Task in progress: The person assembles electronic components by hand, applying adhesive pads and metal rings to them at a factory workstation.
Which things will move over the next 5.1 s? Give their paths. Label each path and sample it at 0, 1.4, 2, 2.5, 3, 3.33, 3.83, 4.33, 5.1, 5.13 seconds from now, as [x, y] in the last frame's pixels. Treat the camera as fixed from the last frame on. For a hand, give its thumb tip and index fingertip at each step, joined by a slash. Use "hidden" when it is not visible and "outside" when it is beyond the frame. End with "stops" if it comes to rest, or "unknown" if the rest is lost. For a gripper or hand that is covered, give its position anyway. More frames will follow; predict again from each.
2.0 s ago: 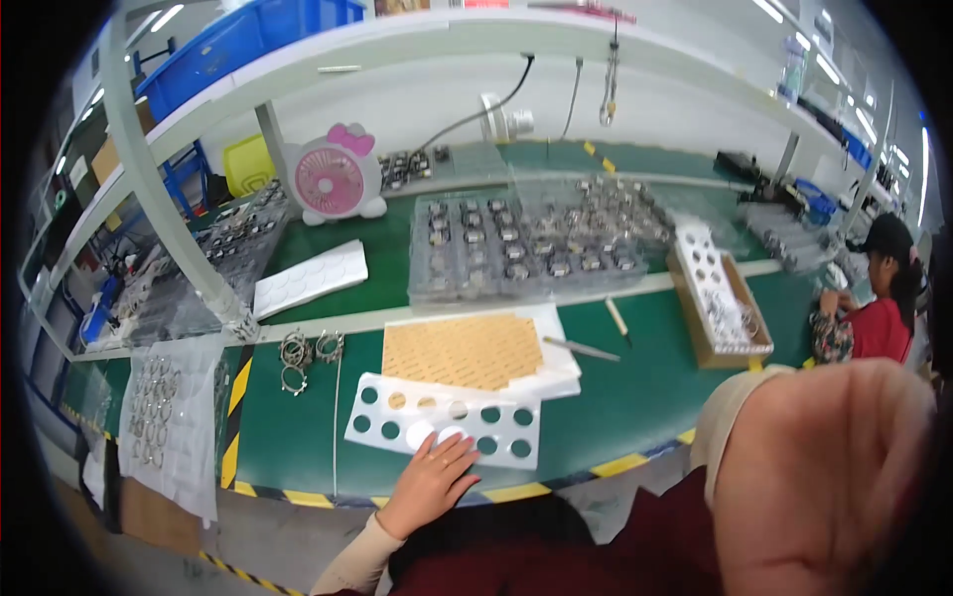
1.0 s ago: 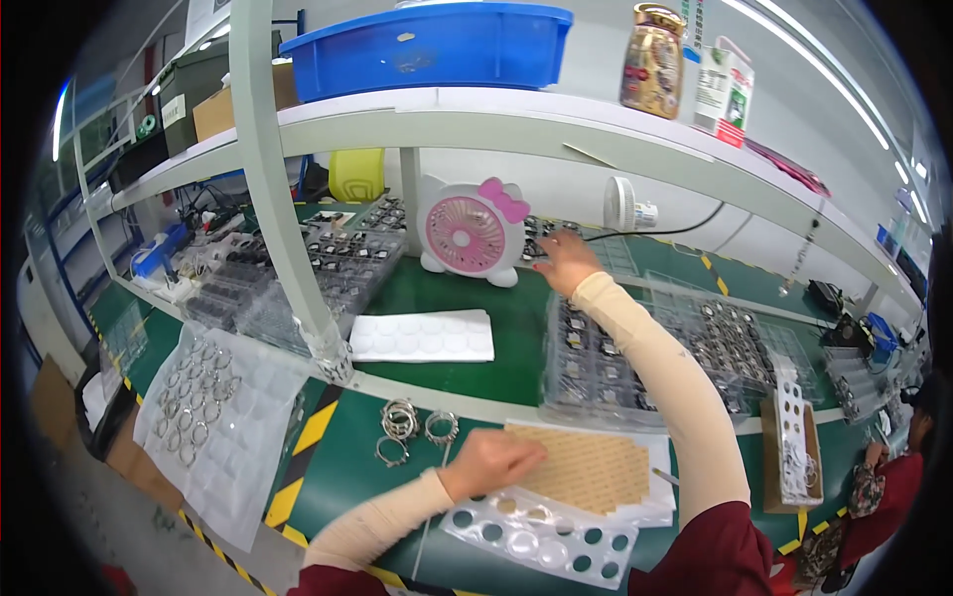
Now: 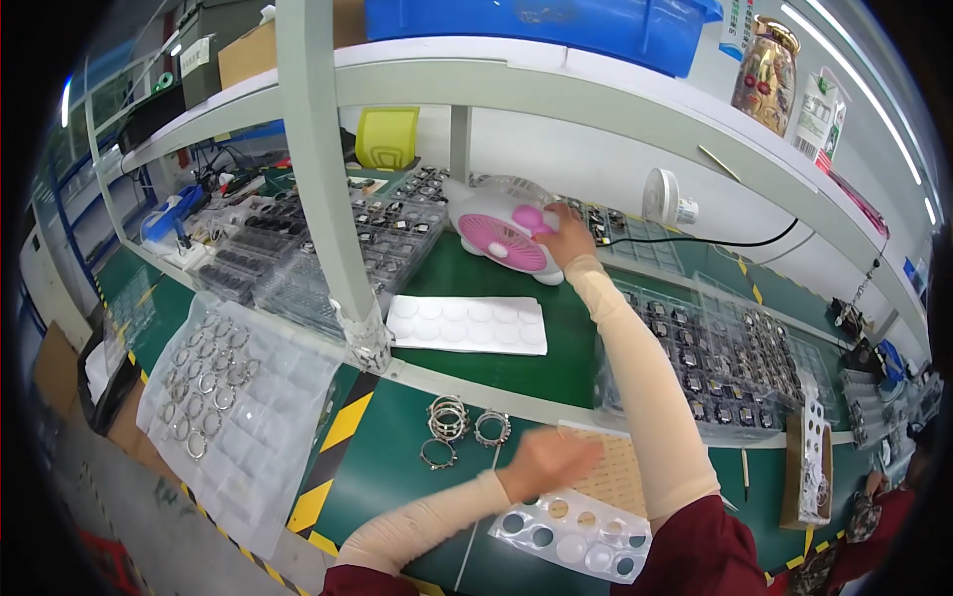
pink and white desk fan: [506, 228] [496, 232] [497, 230] [512, 219] [519, 216] [526, 213] [557, 324] stops
white backing sheet with holes: [573, 533] [573, 533] [573, 533] [573, 533] [573, 533] [573, 533] [573, 533] [580, 533] [609, 525] [610, 526]
left hand: [582, 446]/[586, 438] [529, 280]/[529, 247] [530, 276]/[529, 241] [541, 249]/[533, 211] [567, 196]/[541, 161] [574, 188]/[547, 157] [545, 277]/[541, 246] [525, 513]/[522, 496] [585, 540]/[582, 518] [584, 539]/[581, 517]
right hand: [531, 238]/[546, 208] [509, 196]/[500, 196] [504, 192]/[499, 192] [543, 170]/[543, 172] [608, 375]/[600, 366] [656, 438]/[649, 429] [651, 512]/[646, 502] [668, 500]/[678, 490] [636, 550]/[627, 504] [637, 551]/[627, 504]

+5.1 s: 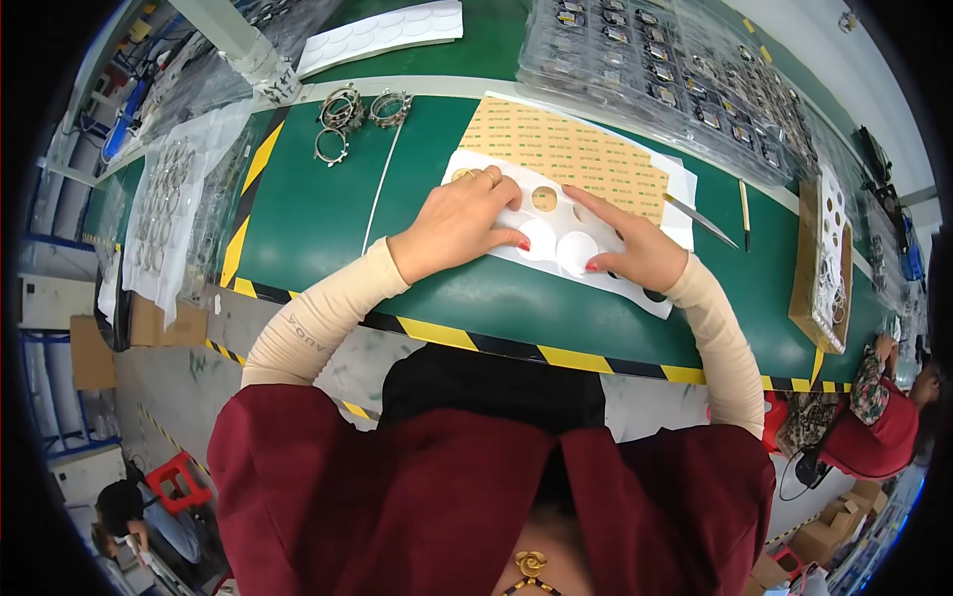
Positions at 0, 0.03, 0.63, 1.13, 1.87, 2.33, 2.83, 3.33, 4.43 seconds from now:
white backing sheet with holes: [558, 231] [559, 230] [552, 230] [536, 231] stops
round white adhesive pad: [576, 252] [576, 252] [582, 259] [547, 293] [572, 154] [585, 158] [550, 175] [547, 179] [548, 184]
metal watch case ring: [390, 107] [390, 107] [390, 107] [398, 111] [476, 154] [548, 166] [537, 175] [545, 178] [547, 182]
left hand: [519, 241]/[510, 206] [518, 240]/[509, 206] [521, 244]/[510, 207] [380, 105]/[384, 100] [471, 138]/[475, 129] [534, 156]/[563, 163] [512, 137]/[556, 159] [524, 144]/[549, 159] [527, 146]/[550, 162]
right hand: [592, 267]/[571, 192] [592, 268]/[569, 191] [607, 271]/[590, 264] [552, 295]/[543, 286] [579, 150]/[562, 154] [594, 154]/[579, 161] [558, 172]/[555, 182] [549, 178]/[573, 162] [550, 172]/[560, 165]

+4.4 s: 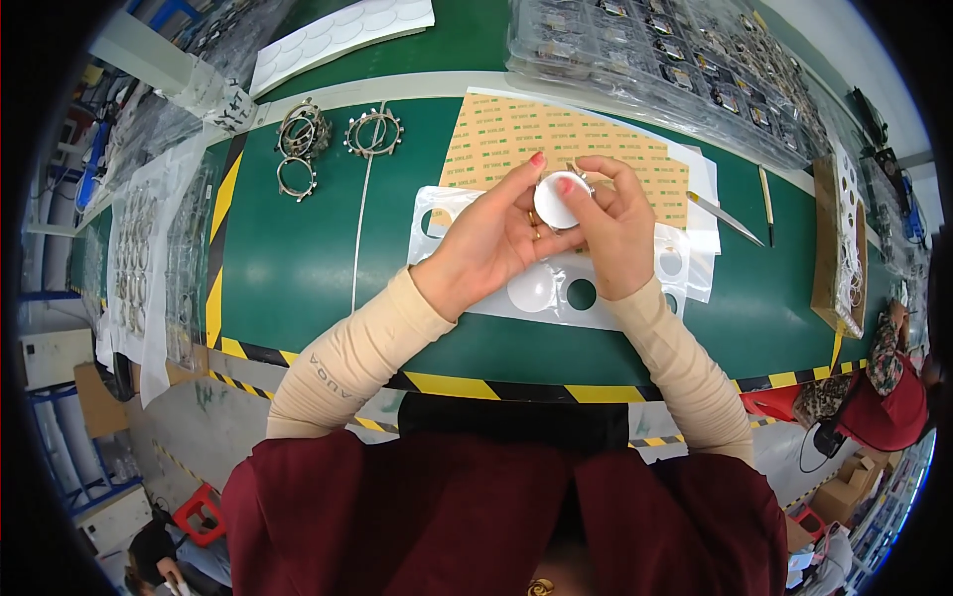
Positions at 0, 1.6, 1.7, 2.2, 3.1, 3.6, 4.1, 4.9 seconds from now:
white backing sheet with holes: [548, 271] [548, 271] [548, 271] [548, 271] [548, 236] [553, 263] [556, 241] [914, 271]
round white adhesive pad: [563, 200] [596, 190] [741, 161] [855, 249] hidden hidden hidden hidden
round white adhesive pad: [532, 289] [532, 289] [532, 289] [532, 289] [532, 289] [532, 284] [652, 202] [645, 139]
metal watch case ring: [563, 200] [536, 181] [520, 180] [538, 185] [600, 136] stops
left hand: [534, 156]/[563, 172] [505, 152]/[527, 175] [493, 156]/[514, 174] [519, 160]/[533, 183] [501, 225]/[492, 204] [502, 241]/[491, 218] [502, 253]/[495, 228] [866, 140]/[862, 125]
right hand: [564, 186]/[574, 174] [639, 201]/[649, 189] [759, 184]/[769, 181] [859, 243]/[876, 248] [558, 208]/[564, 157] [551, 282]/[501, 222] [625, 211]/[614, 174] [604, 141]/[600, 153]

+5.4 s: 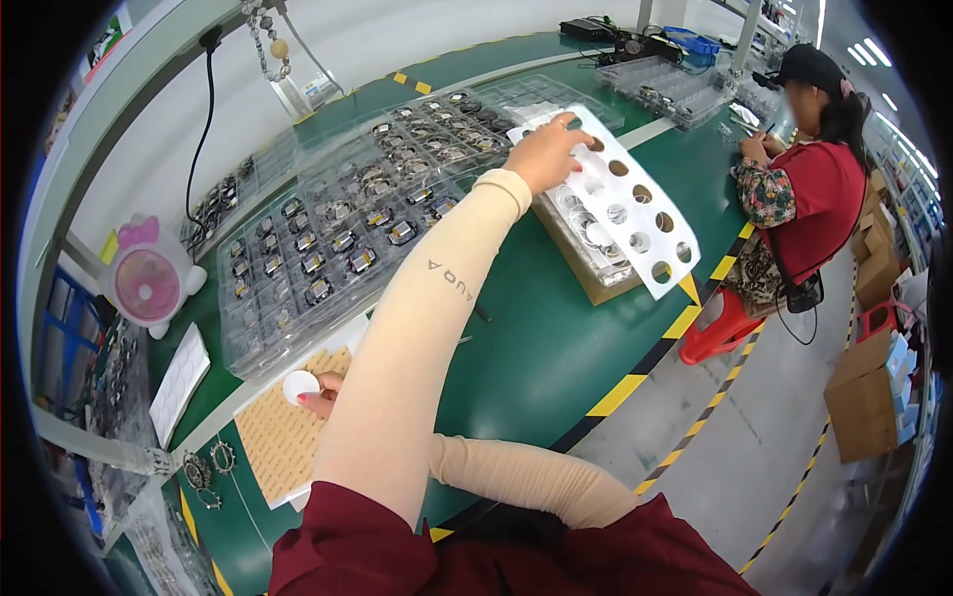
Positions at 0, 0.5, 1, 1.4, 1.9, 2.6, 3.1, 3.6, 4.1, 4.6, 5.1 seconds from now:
white backing sheet with holes: [614, 197] [577, 211] stops
round white adhesive pad: [301, 387] [318, 389] [331, 371] [326, 384] [303, 412] [302, 451] [304, 451] [308, 457] [310, 458] [309, 455] [295, 427]
metal watch case ring: [209, 498] [209, 498] [209, 498] [214, 496] [294, 448] [296, 455] [298, 456] [303, 461] [306, 462] [302, 458] [293, 449]
left hand: [576, 161]/[585, 144] [239, 355]/[231, 337] [173, 536]/[171, 529] [209, 493]/[210, 494] [282, 452]/[300, 423] [269, 443]/[293, 432] [270, 442]/[294, 433] [275, 447]/[297, 434] [276, 446]/[300, 436] [273, 446]/[295, 435] [273, 441]/[287, 454]
right hand: [336, 433]/[317, 420] [315, 398]/[321, 398] [329, 382]/[326, 378] [323, 393]/[320, 386] [305, 410]/[306, 415] [299, 450]/[300, 430] [302, 451]/[304, 437] [295, 457]/[296, 441] [291, 459]/[296, 453] [304, 452]/[290, 430] [300, 423]/[298, 414]

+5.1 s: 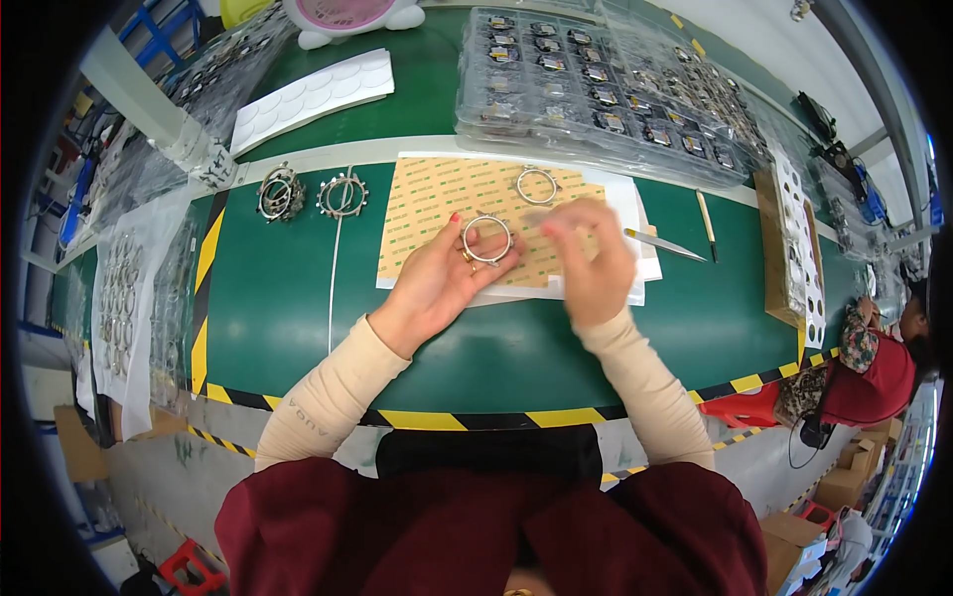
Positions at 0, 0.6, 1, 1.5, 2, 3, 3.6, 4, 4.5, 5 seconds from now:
round white adhesive pad: [539, 219] [820, 253] hidden hidden hidden hidden hidden hidden hidden hidden
metal watch case ring: [485, 238] [493, 246] [508, 252] [541, 182] stops
sheet of round white pads: [313, 98] [313, 98] [313, 98] [313, 98] [313, 98] [321, 55] [430, 338] [434, 336] [381, 297] [425, 332]
round white adhesive pad: hidden hidden hidden hidden hidden hidden [539, 328] [545, 326] [498, 364] [542, 354]
left hand: [455, 215]/[473, 240] [467, 220]/[492, 239] [478, 237]/[503, 245] [435, 198]/[458, 206] [480, 258]/[478, 230] [321, 60]/[317, 58] [474, 373]/[481, 312] [470, 356]/[480, 292] [313, 295]/[304, 260] [469, 369]/[462, 324]
right hand: [557, 220]/[567, 209] [823, 248]/[825, 258] [615, 273]/[637, 229] [551, 203]/[559, 180] [556, 280]/[553, 267] [561, 282]/[560, 270] [542, 338]/[533, 280] [545, 344]/[536, 279] [489, 354]/[490, 257] [560, 382]/[535, 369]

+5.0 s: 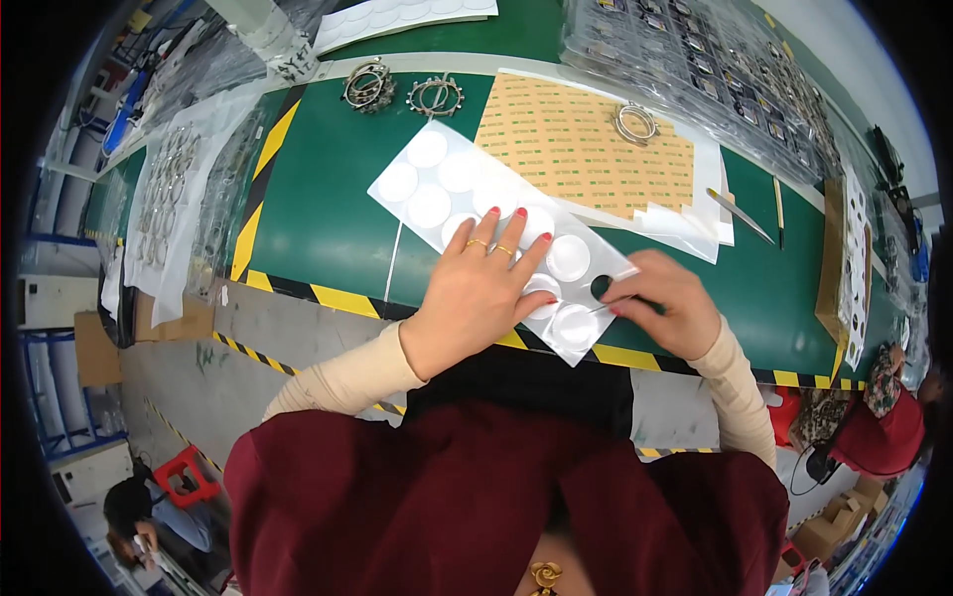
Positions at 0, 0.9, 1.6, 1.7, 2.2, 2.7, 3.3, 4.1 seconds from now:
metal watch case ring: [435, 95] [578, 146] [577, 152] [582, 151] [591, 159] [584, 165] [586, 166] [586, 176]
round white adhesive pad: [616, 286] [638, 129] [634, 138] [636, 137] [604, 150] [586, 162] [587, 165] [586, 175]
left hand: [540, 286]/[545, 238] [564, 142]/[568, 133] [561, 133]/[589, 141] [564, 128]/[596, 137] [558, 120]/[604, 144] [560, 117]/[588, 139] [564, 120]/[588, 141] [566, 125]/[594, 151]
right hand: [628, 319]/[607, 299] [644, 131]/[632, 127] [650, 140]/[633, 136] [649, 136]/[627, 138] [612, 148]/[607, 163] [594, 156]/[607, 147] [591, 163]/[612, 150] [565, 171]/[570, 149]

